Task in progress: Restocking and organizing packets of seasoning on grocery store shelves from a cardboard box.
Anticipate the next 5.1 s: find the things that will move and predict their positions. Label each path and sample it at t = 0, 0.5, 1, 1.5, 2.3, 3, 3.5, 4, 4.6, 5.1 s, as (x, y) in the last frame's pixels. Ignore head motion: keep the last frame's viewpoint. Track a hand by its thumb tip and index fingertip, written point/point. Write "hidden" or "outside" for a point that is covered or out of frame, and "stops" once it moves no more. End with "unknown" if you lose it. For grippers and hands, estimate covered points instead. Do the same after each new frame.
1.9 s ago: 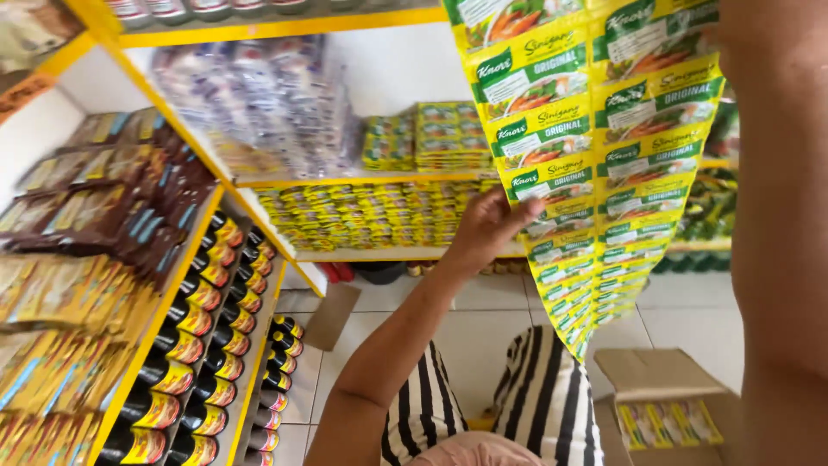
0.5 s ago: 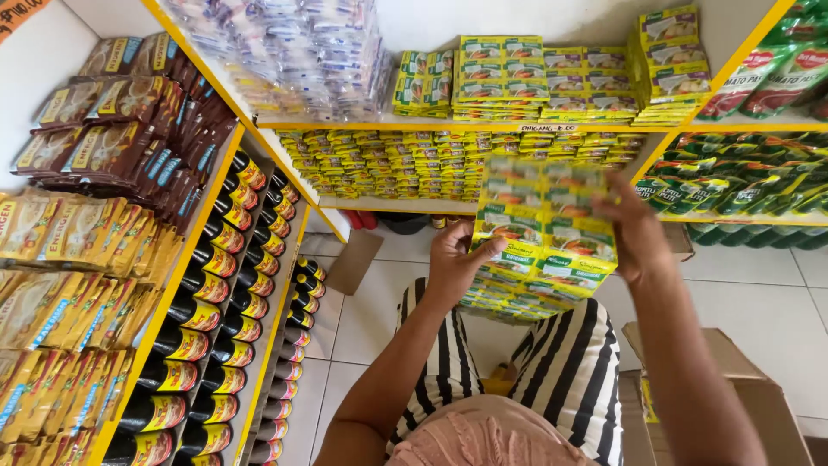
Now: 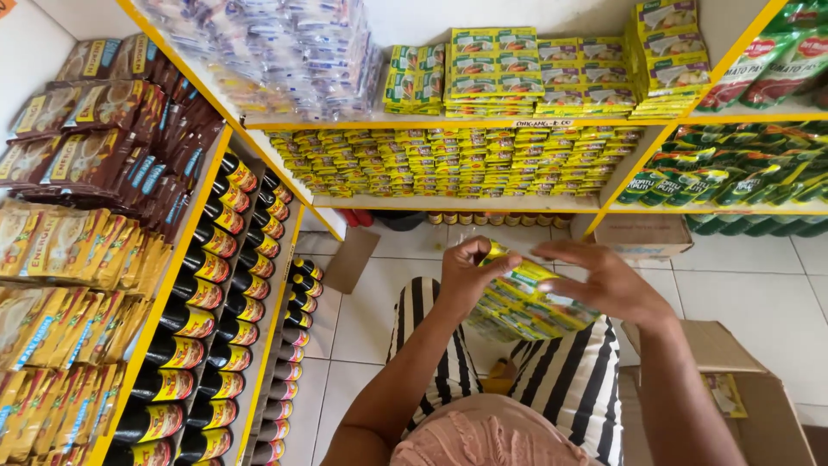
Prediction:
green and yellow Knorr sachet strip: (528, 295) (505, 248) (505, 252) (506, 269) (521, 261) (531, 249) (549, 192) (537, 229) (525, 246) (519, 237)
left hand: (512, 258)/(485, 270) (461, 238)/(466, 238) (491, 238)/(493, 206) (482, 218)/(484, 209) (482, 232)/(496, 235) (485, 251)/(494, 228) (490, 282)/(491, 258) (471, 227)/(492, 225) (481, 227)/(489, 218) (464, 226)/(457, 216)
right hand: (560, 267)/(549, 252) (521, 222)/(516, 211) (519, 257)/(520, 240) (523, 255)/(528, 231) (541, 240)/(532, 225) (574, 245)/(569, 225) (599, 169)/(590, 157) (588, 210)/(573, 204) (568, 230)/(567, 210) (554, 227)/(553, 210)

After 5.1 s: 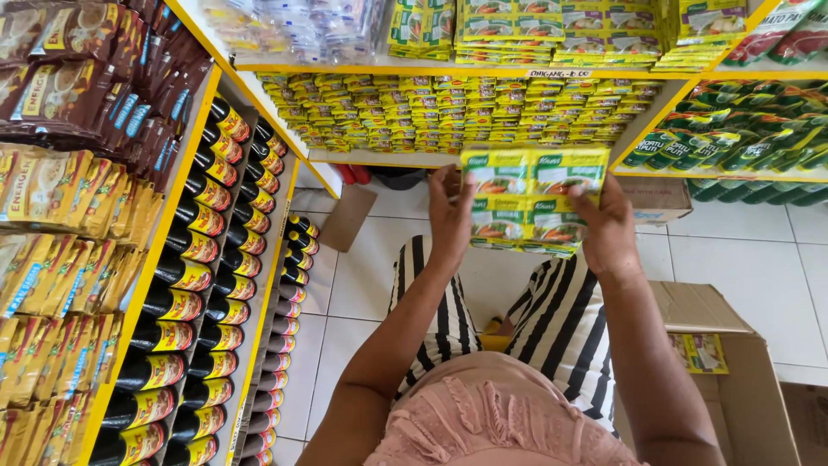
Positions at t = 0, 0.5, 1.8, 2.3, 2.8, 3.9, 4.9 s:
green and yellow Knorr sachet strip: (533, 199) (518, 205) outside outside stops
purple and yellow Knorr sachet strip: (699, 353) (699, 353) (699, 353) (699, 353) (699, 353) (651, 342) (693, 280)
left hand: (474, 186)/(465, 175) (426, 180)/(483, 176) (399, 10)/(402, 15) (409, 35)/(379, 33) (430, 60)/(407, 49) (637, 323)/(625, 327) (669, 269)/(685, 271)
right hand: (570, 190)/(570, 172) (571, 188)/(561, 179) (450, 19)/(447, 1) (439, 77)/(431, 45) (463, 140)/(461, 110) (620, 356)/(617, 356) (683, 292)/(697, 286)

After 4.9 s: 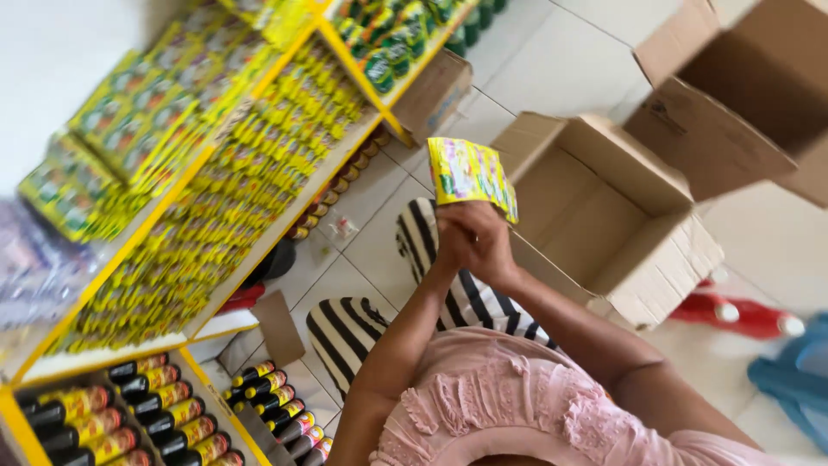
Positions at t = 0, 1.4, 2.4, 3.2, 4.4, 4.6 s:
purple and yellow Knorr sachet strip: (471, 176) (106, 299) (99, 331) (159, 331) (153, 302) (158, 315)
left hand: (447, 192)/(464, 171) (171, 225)/(193, 213) outside/(25, 236) (126, 256)/(150, 224) outside outside/(23, 254)
right hand: (452, 224)/(452, 212) (142, 179)/(125, 187) (293, 273)/(280, 265) (228, 259)/(226, 249) (362, 269)/(352, 267) (349, 263)/(340, 262)

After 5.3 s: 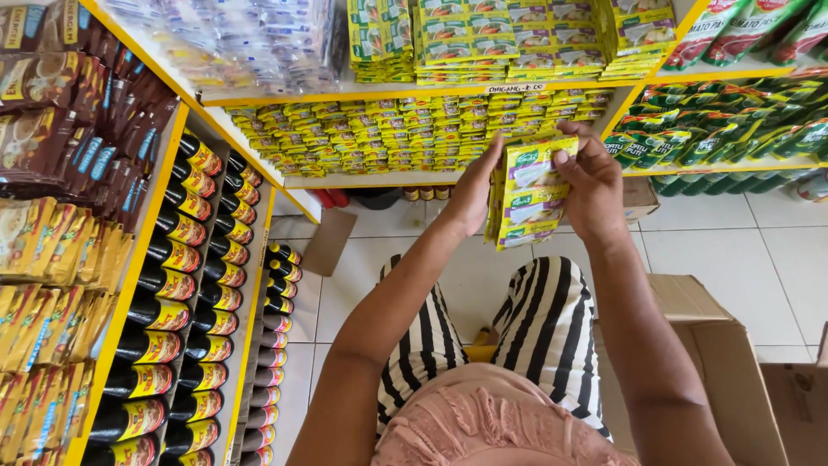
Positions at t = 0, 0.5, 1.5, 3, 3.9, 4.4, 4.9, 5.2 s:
purple and yellow Knorr sachet strip: (532, 190) (512, 199) (627, 5) (629, 47) stops
large open cardboard box: (699, 373) (699, 373) (699, 373) (699, 373) (686, 374) outside (792, 449) (762, 435)
left hand: (502, 144)/(527, 145) (497, 157)/(506, 153) outside (641, 127)/(626, 110) (599, 285)/(594, 279) (594, 291)/(589, 293) (587, 307)/(579, 306) (614, 332)/(611, 314)
right hand: (558, 154)/(559, 139) (553, 185)/(544, 177) (653, 46)/(664, 27) (616, 205)/(630, 185) (595, 377)/(601, 363) (797, 405)/(794, 383) (784, 404)/(812, 402) (625, 396)/(631, 393)

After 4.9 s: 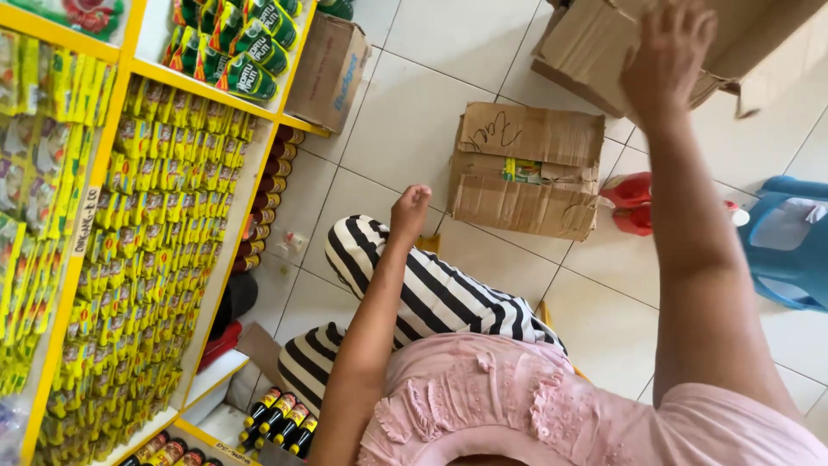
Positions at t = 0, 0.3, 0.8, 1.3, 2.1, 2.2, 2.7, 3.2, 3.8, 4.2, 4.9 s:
large open cardboard box: (692, 39) (662, 33) stops
small cardboard box with handwriting: (527, 171) (527, 171) (531, 171) (531, 170) (518, 184) (525, 199) (528, 190) (445, 120) (456, 121) (456, 136) (451, 141)
folded bundle of green and yellow Knorr sachets: hidden hidden hidden hidden (480, 179) (480, 179) (480, 179) (480, 179) (480, 179) (480, 179) (468, 166)
left hand: (430, 188)/(428, 188) (465, 182)/(450, 164) (486, 217)/(501, 203) (483, 204)/(486, 178) (449, 194)/(429, 186) (453, 202)/(448, 203) (461, 183)/(455, 181) (430, 184)/(427, 192) (391, 164)/(388, 163) (440, 216)/(433, 226) (438, 173)/(439, 175)
right hand: (634, 48)/(651, 18) (533, 202)/(537, 186) (536, 218)/(534, 200) (595, 193)/(592, 183) (584, 169)/(590, 173) (592, 175)/(591, 180) (596, 179)/(597, 193) (443, 63)/(458, 60) (477, 195)/(500, 186) (529, 145)/(529, 136) (484, 190)/(489, 159)

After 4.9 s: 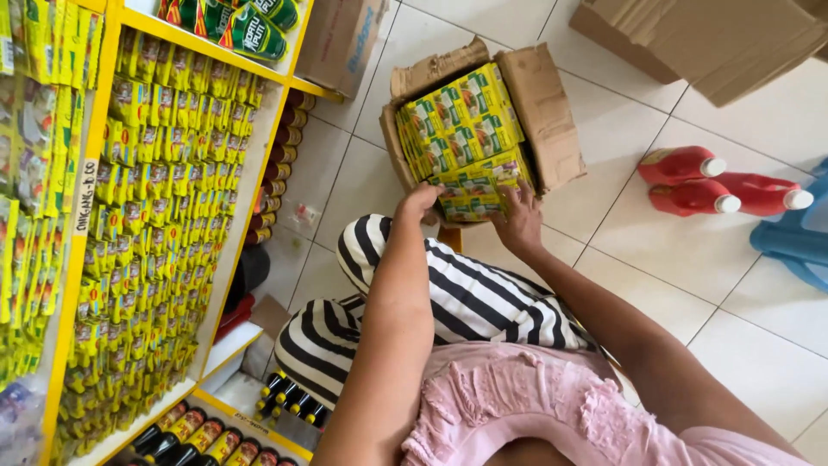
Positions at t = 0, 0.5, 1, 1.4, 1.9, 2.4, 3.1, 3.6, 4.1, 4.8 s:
folded bundle of green and yellow Knorr sachets: (479, 188) (471, 198) (466, 205) (333, 282) (228, 416) outside outside outside outside outside
left hand: (444, 185)/(444, 187) (440, 188)/(434, 184) (437, 204)/(438, 187) (324, 301)/(315, 265) (207, 441)/(201, 405) outside outside outside outside (132, 335)/(137, 324)
right hand: (494, 215)/(502, 184) (489, 198)/(488, 183) (513, 206)/(502, 188) (405, 267)/(385, 238) (279, 395)/(251, 364) (62, 450)/(31, 428) outside outside outside (139, 345)/(135, 335)

